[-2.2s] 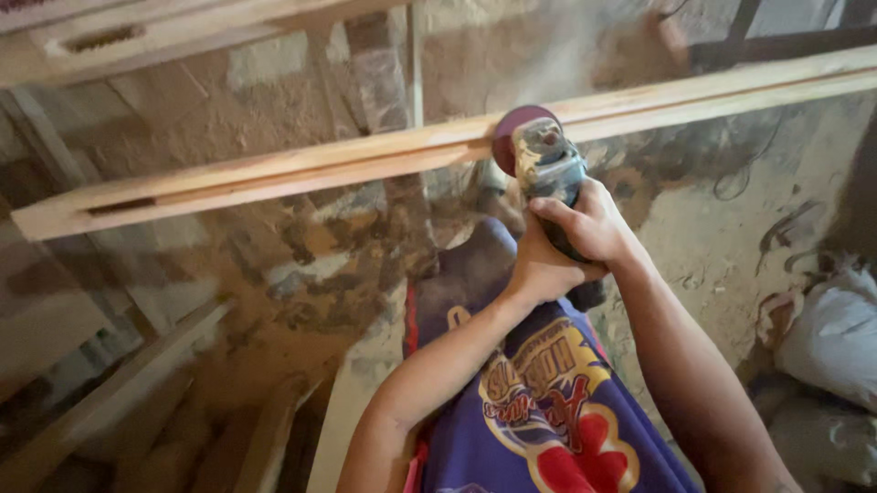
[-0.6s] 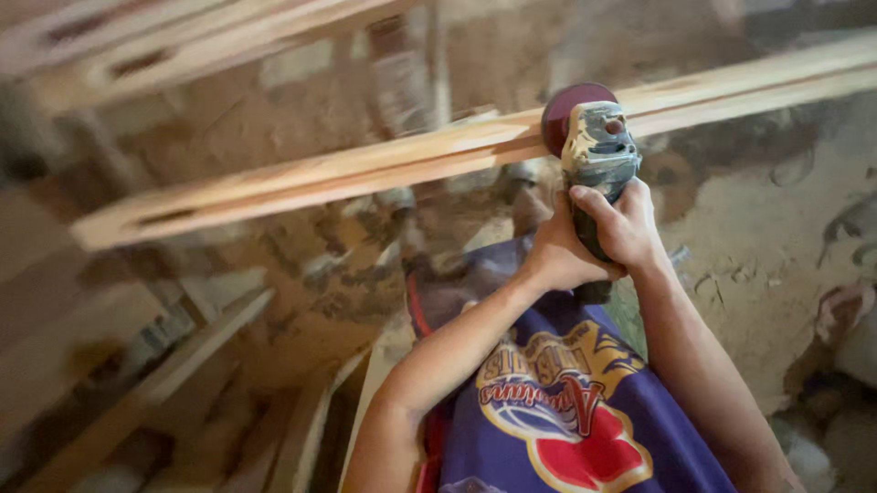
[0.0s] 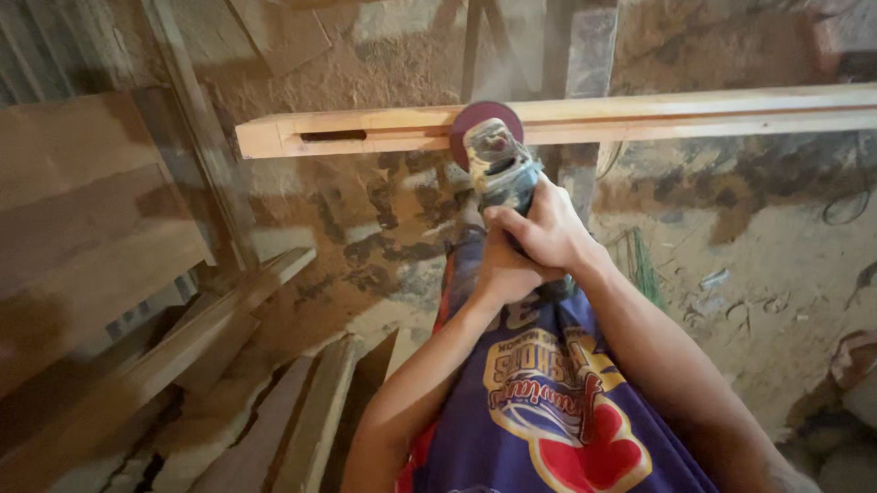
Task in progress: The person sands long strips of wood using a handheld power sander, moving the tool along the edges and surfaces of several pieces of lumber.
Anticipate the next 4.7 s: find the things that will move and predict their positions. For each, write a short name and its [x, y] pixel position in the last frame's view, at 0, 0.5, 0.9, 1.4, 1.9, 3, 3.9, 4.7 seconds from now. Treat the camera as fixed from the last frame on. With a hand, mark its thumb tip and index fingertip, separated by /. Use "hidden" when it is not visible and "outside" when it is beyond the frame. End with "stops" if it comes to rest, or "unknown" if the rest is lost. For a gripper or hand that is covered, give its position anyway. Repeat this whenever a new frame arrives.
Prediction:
handheld power sander with maroon disc: [504, 181] [645, 187] [727, 188] [592, 200] [484, 204] [738, 232] [511, 215] [534, 218]
left hand: [566, 273]/[525, 214] [668, 286]/[625, 214] [713, 291]/[705, 216] [608, 296]/[581, 222] [545, 293]/[517, 234] [722, 321]/[718, 252] [554, 310]/[520, 245] [568, 318]/[541, 247]
right hand: [498, 212]/[505, 185] [626, 208]/[625, 193] [702, 204]/[696, 201] [577, 223]/[582, 201] [487, 233]/[510, 188] [719, 246]/[718, 234] [502, 244]/[510, 216] [519, 244]/[532, 217]

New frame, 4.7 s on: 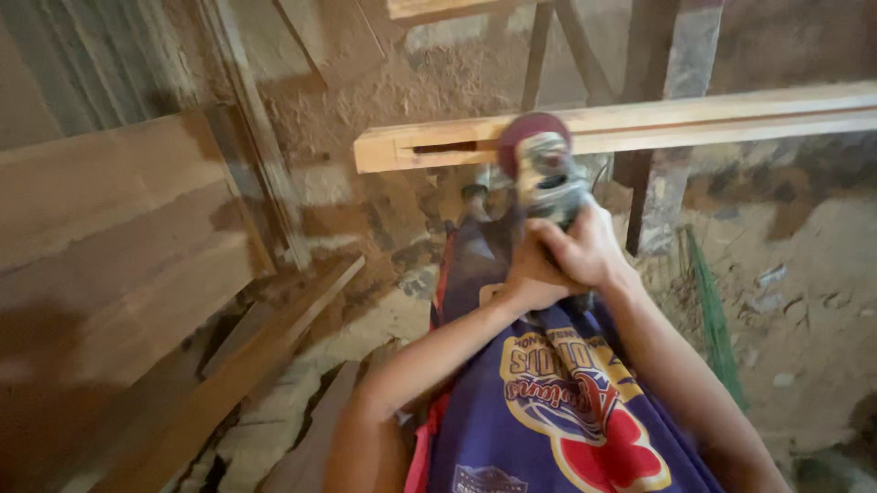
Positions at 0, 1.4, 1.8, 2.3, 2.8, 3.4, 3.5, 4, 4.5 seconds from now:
handheld power sander with maroon disc: [552, 194] [759, 249] [796, 229] [821, 241] [846, 285] [849, 225] [858, 223] [850, 262] [856, 228]
long grooved wood strip with slot: [630, 126] outside outside outside outside outside outside outside outside
left hand: [595, 296]/[563, 225] [600, 161]/[604, 104] [583, 91]/[557, 44] [551, 101]/outside [593, 5]/outside [512, 52]/outside [513, 42]/outside [520, 36]/[527, 5] [515, 64]/[535, 16]
right hand: [537, 221]/[549, 193] [729, 245]/[730, 240] [762, 222]/[762, 220] [790, 232]/[789, 229] [820, 273]/[814, 271] [817, 219]/[814, 218] [823, 218]/[818, 217] [816, 248]/[819, 245] [832, 223]/[838, 213]

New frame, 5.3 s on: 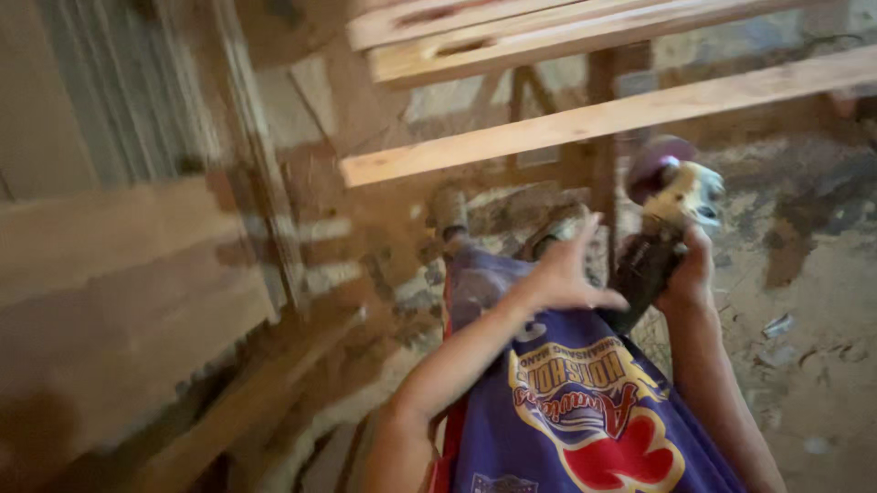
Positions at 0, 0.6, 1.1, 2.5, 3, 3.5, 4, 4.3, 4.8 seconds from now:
handheld power sander with maroon disc: [669, 226] [404, 194] [495, 195] [581, 173] [420, 212] [587, 198] [744, 185] [742, 193] [548, 195]
left hand: [623, 306]/[604, 219] [481, 269]/[433, 217] [549, 280]/[502, 221] [608, 272]/[563, 196] [502, 292]/[451, 235] [634, 296]/[583, 222] [764, 289]/[710, 211] [746, 297]/[703, 210] [610, 286]/[555, 221]
right hand: [696, 233]/[652, 223] [388, 213]/[401, 200] [477, 213]/[482, 199] [566, 185]/[563, 183] [406, 235]/[420, 208] [574, 210]/[577, 196] [735, 196]/[723, 190] [736, 198]/[719, 193] [541, 218]/[548, 194]

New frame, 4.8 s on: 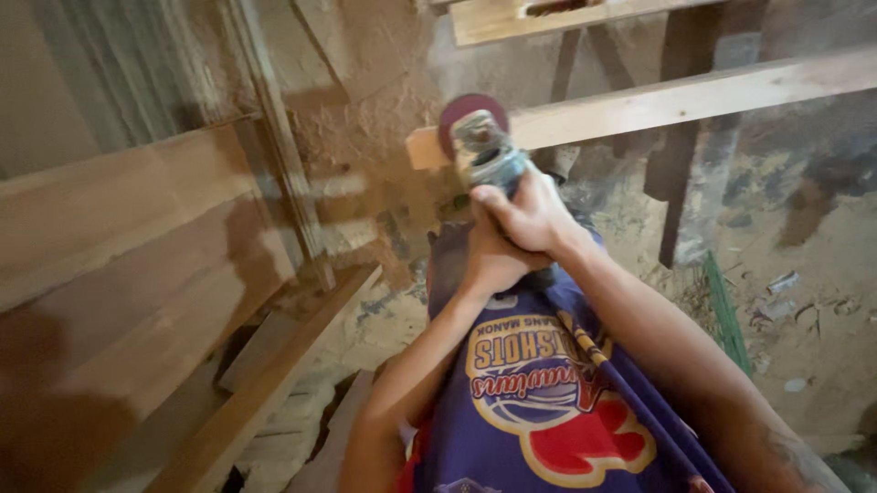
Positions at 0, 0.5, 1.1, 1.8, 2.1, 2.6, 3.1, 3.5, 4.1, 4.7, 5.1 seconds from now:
handheld power sander with maroon disc: [491, 164] [571, 175] [737, 94] [703, 88] [583, 126] [655, 138] [749, 162] [815, 226] [842, 183] [795, 153] [478, 160]
left hand: [562, 255]/[506, 190] [647, 275]/[591, 206] [792, 194]/[726, 127] [723, 200]/[688, 127] [637, 216]/[610, 164] [719, 231]/[667, 166] [758, 265]/[701, 185] [816, 333]/[755, 241] [573, 285]/[571, 277] [702, 295]/[680, 186] [554, 233]/[486, 180]
right hand: [479, 191]/[489, 164] [563, 206]/[561, 168] [724, 111]/[724, 96] [694, 96]/[689, 86] [571, 140]/[579, 122] [644, 157]/[645, 140] [734, 182]/[724, 165] [771, 260]/[782, 229] outside/[846, 179] [769, 173]/[750, 189] [466, 176]/[476, 165]

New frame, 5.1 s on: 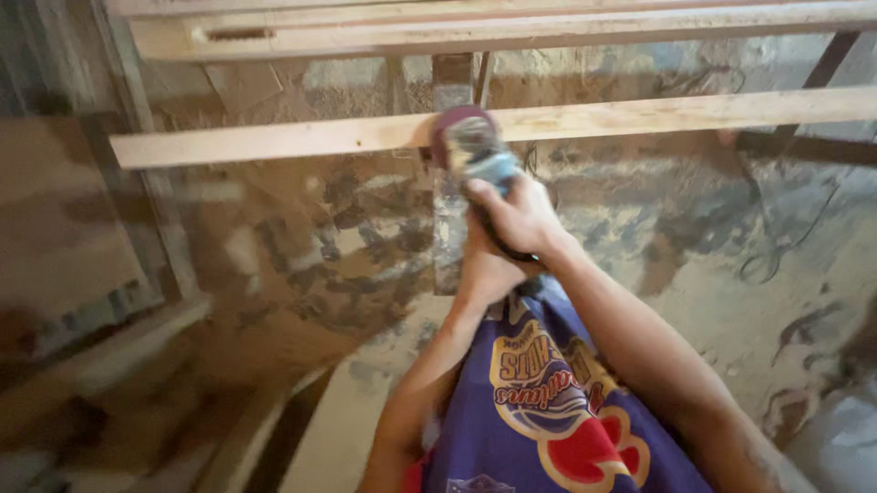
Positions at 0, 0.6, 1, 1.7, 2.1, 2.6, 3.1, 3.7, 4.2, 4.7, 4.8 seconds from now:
handheld power sander with maroon disc: [486, 170] [610, 178] [696, 170] [800, 166] [649, 165] [574, 180] [749, 197] outside outside [736, 175] [732, 171]
left hand: [550, 257]/[488, 192] [660, 268]/[609, 208] [729, 272]/[672, 209] [799, 270]/[751, 198] [664, 271]/[626, 198] [632, 259]/[605, 209] [771, 299]/[734, 222] outside outside [783, 269]/[736, 209] [791, 268]/[767, 208]
right hand: [474, 184]/[480, 175] [601, 192]/[603, 183] [691, 179]/[687, 173] [802, 168]/[776, 168] [643, 179]/[640, 170] [569, 201]/[579, 170] [748, 208]/[738, 197] outside outside [751, 194]/[746, 169] [744, 191]/[745, 162]

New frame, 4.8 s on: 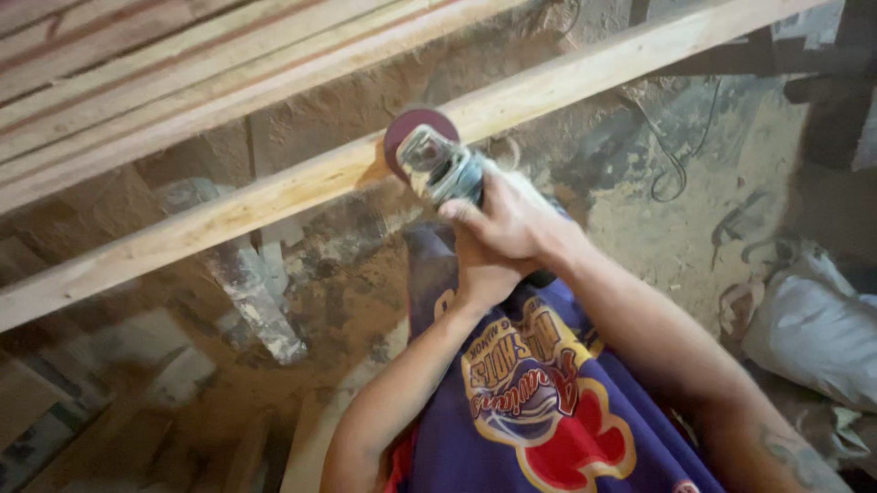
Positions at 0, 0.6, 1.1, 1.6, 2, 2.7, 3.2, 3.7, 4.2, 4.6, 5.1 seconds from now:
handheld power sander with maroon disc: [449, 178] [621, 141] [756, 118] [809, 89] [599, 141] [706, 141] [751, 116] [865, 85] [665, 127] [596, 173] [768, 144]
left hand: [550, 247]/[507, 196] [693, 236]/[629, 170] [806, 226]/[746, 149] [817, 203]/[772, 124] [660, 229]/[622, 177] [757, 235]/[699, 164] [801, 212]/[739, 148] [860, 200]/[807, 115] [710, 224]/[667, 153] [687, 239]/[652, 188] [813, 239]/[770, 165]
right hand: [446, 206]/[453, 168] [619, 163]/[622, 141] [752, 135]/[745, 122] [808, 99]/[791, 100] [610, 157]/[622, 126] [717, 156]/[713, 137] [766, 136]/[760, 114] [876, 94]/[841, 93] [672, 149]/[676, 121] [614, 198]/[629, 163] [783, 160]/[779, 138]

